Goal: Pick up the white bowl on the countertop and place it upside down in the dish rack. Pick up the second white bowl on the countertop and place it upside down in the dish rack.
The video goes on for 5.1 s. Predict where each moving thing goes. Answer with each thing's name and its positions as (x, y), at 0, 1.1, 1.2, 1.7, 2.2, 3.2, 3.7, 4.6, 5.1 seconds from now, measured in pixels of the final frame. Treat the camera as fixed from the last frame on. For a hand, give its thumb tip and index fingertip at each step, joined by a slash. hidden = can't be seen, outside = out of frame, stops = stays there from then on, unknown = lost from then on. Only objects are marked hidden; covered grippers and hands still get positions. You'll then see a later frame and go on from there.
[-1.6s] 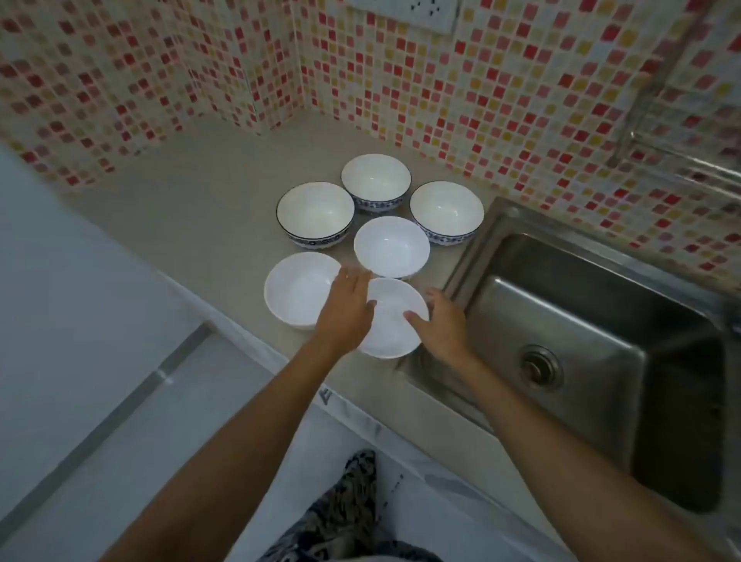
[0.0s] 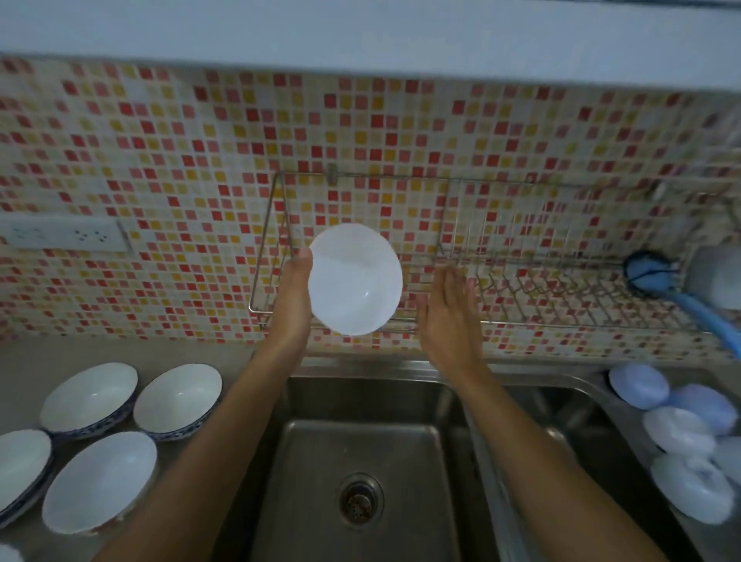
white bowl with dark line drawing: (355, 279) (378, 285) (380, 285) (399, 275) stops
white bowl with bear pictures: (8, 554) (8, 554) (8, 554) (8, 554) (8, 554) outside outside (282, 348) (306, 250)
left hand: (304, 246)/(316, 244) (396, 300)/(398, 267) (393, 300)/(385, 268) (391, 292)/(396, 259) (365, 331)/(356, 294) outside outside (232, 316)/(262, 320) (278, 221)/(270, 205)
right hand: (422, 294)/(440, 268) (422, 298)/(446, 276) (421, 299)/(445, 277) (424, 301)/(444, 282) (406, 313)/(427, 285) outside (47, 536)/(64, 500) (328, 347)/(328, 339) (386, 295)/(410, 269)

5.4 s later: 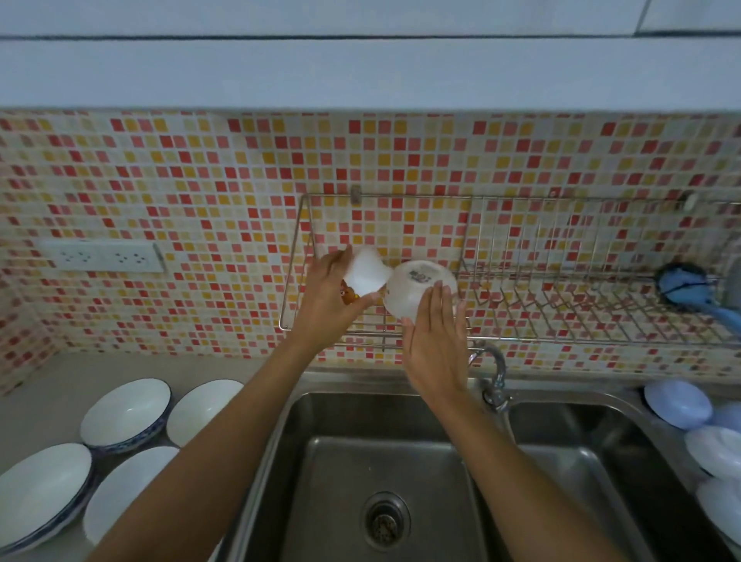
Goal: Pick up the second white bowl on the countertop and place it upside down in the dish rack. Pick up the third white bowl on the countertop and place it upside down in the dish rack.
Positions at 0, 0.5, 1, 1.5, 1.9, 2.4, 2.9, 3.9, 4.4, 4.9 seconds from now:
white bowl with bear pictures: (361, 275) (344, 295) (346, 300) (345, 289) stops
white bowl with colorful green print: (127, 492) (127, 492) (127, 492) (127, 492) (127, 492) (127, 492) (131, 497) (227, 425) (312, 343) (372, 296)
left hand: (379, 293)/(348, 247) (370, 317)/(366, 270) (368, 311)/(362, 281) (364, 312)/(356, 281) (358, 311)/(347, 285) (295, 383)/(279, 343) (82, 506)/(80, 508) (179, 407)/(200, 401) (254, 317)/(281, 312) (329, 270)/(333, 264)
right hand: (411, 317)/(434, 292) (407, 320)/(431, 293) (409, 318)/(432, 294) (408, 319)/(431, 296) (409, 321)/(430, 301) (329, 402)/(350, 362) (162, 492)/(201, 469) (253, 454)/(261, 429) (369, 346)/(357, 361) (462, 340)/(473, 313)

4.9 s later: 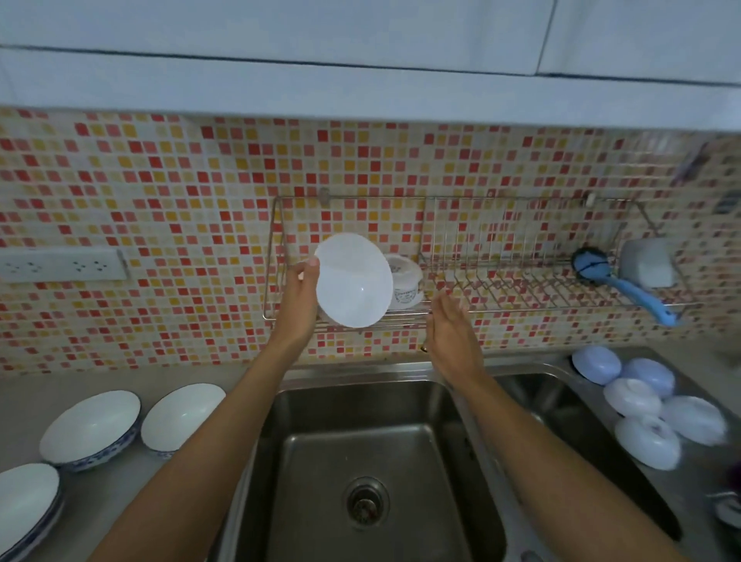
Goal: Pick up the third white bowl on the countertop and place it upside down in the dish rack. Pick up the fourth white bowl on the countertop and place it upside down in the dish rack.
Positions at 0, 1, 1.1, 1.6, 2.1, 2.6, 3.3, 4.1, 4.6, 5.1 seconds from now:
white bowl with colorful green print: (352, 280) (394, 271) (394, 272) (399, 276) stops
white bowl with blue patterned band: (24, 510) (24, 510) (24, 510) (24, 510) (24, 510) (24, 510) (24, 510) (33, 503) (207, 379) (277, 306)
left hand: (315, 258)/(314, 255) (403, 302)/(404, 253) (404, 302)/(403, 254) (412, 290)/(401, 257) (351, 288)/(333, 264) (331, 325)/(314, 294) outside outside (130, 377)/(163, 367) (218, 299)/(229, 293)
right hand: (428, 315)/(435, 293) (431, 323)/(438, 301) (431, 321)/(439, 299) (429, 324)/(437, 303) (409, 309)/(422, 286) (382, 327)/(406, 300) (58, 497)/(95, 467) (66, 517)/(59, 508) (232, 400)/(240, 391) (360, 286)/(365, 273)

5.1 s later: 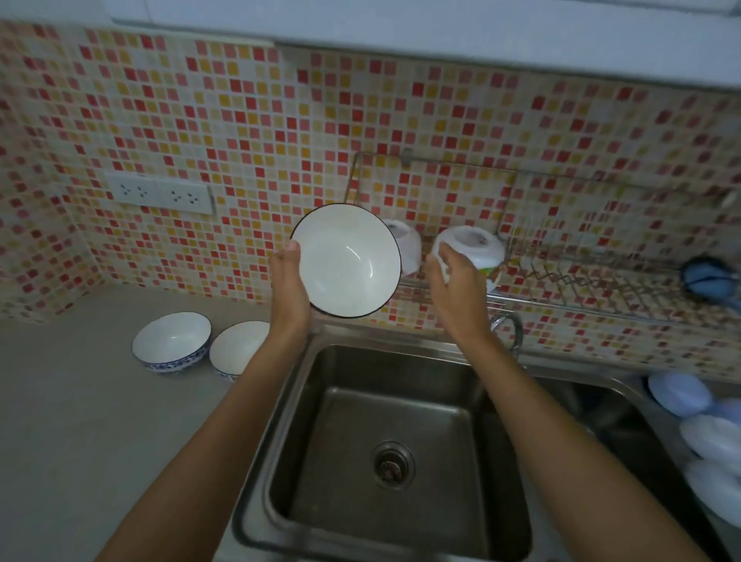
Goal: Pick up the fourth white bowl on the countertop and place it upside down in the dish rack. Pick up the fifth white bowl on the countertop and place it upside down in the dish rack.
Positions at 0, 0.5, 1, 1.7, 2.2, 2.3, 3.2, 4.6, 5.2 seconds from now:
white bowl with blue patterned band: (345, 261) (396, 206) (397, 213) (387, 244) (388, 248) (391, 247) (383, 243) stops
white bowl with blue floral pattern: (239, 350) (239, 350) (239, 350) (239, 350) (239, 350) (239, 350) (239, 350) (264, 361) (325, 346)
left hand: (294, 243)/(303, 240) (380, 171)/(364, 167) (420, 230)/(403, 194) (408, 278)/(410, 231) (411, 262)/(404, 227) (408, 250)/(399, 223) (359, 326)/(352, 288) (235, 344)/(237, 362) (289, 322)/(305, 315)
right hand: (431, 255)/(438, 242) (430, 272)/(462, 241) (428, 273)/(464, 244) (428, 272)/(461, 248) (428, 274)/(462, 247) (432, 273)/(466, 245) (418, 325)/(452, 295) (291, 382)/(294, 374) (359, 356)/(359, 358)

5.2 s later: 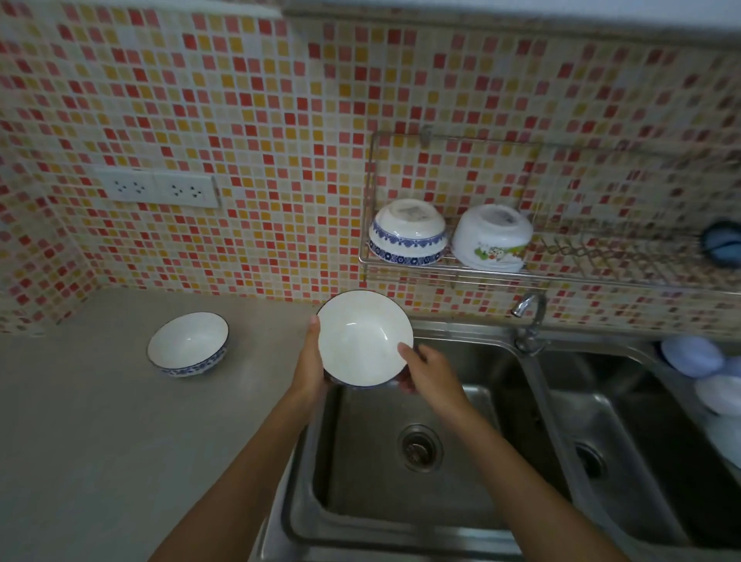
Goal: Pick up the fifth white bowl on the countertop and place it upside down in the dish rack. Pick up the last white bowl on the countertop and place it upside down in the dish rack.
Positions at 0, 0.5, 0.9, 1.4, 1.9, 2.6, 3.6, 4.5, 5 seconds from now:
white bowl with blue floral pattern: (364, 338) (449, 263) (486, 201) (512, 181) (495, 214) (495, 231) stops
left hand: (324, 317)/(337, 308) (402, 229)/(404, 229) (462, 161)/(450, 161) (530, 198)/(511, 149) (516, 246)/(520, 199) (507, 262)/(513, 207) (428, 257)/(409, 227) (249, 332)/(240, 310) (157, 339)/(140, 335)
right hand: (400, 346)/(398, 348) (506, 249)/(553, 221) (519, 253)/(548, 230) (520, 256)/(547, 233) (523, 262)/(547, 236) (525, 262)/(544, 236) (504, 269)/(513, 240) (307, 371)/(315, 340) (213, 342)/(245, 325)

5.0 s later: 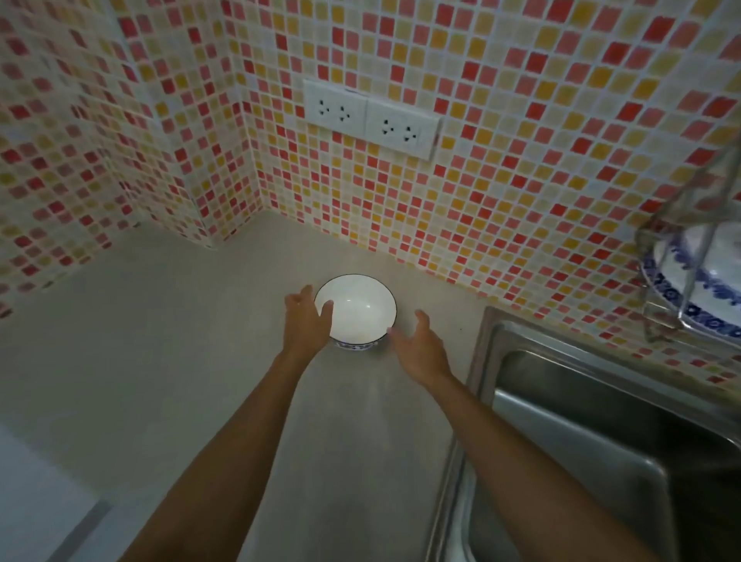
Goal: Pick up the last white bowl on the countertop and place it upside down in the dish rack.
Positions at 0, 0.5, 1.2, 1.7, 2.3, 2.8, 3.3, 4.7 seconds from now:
white bowl with blue floral pattern: (355, 311) (356, 314) (443, 365) (606, 358) outside outside outside outside
left hand: (330, 302)/(310, 288) (327, 318)/(323, 310) (413, 338)/(421, 340) (611, 338)/(613, 316) outside outside outside outside
right hand: (388, 327)/(418, 311) (380, 335)/(380, 336) (490, 408)/(480, 395) outside outside outside outside outside

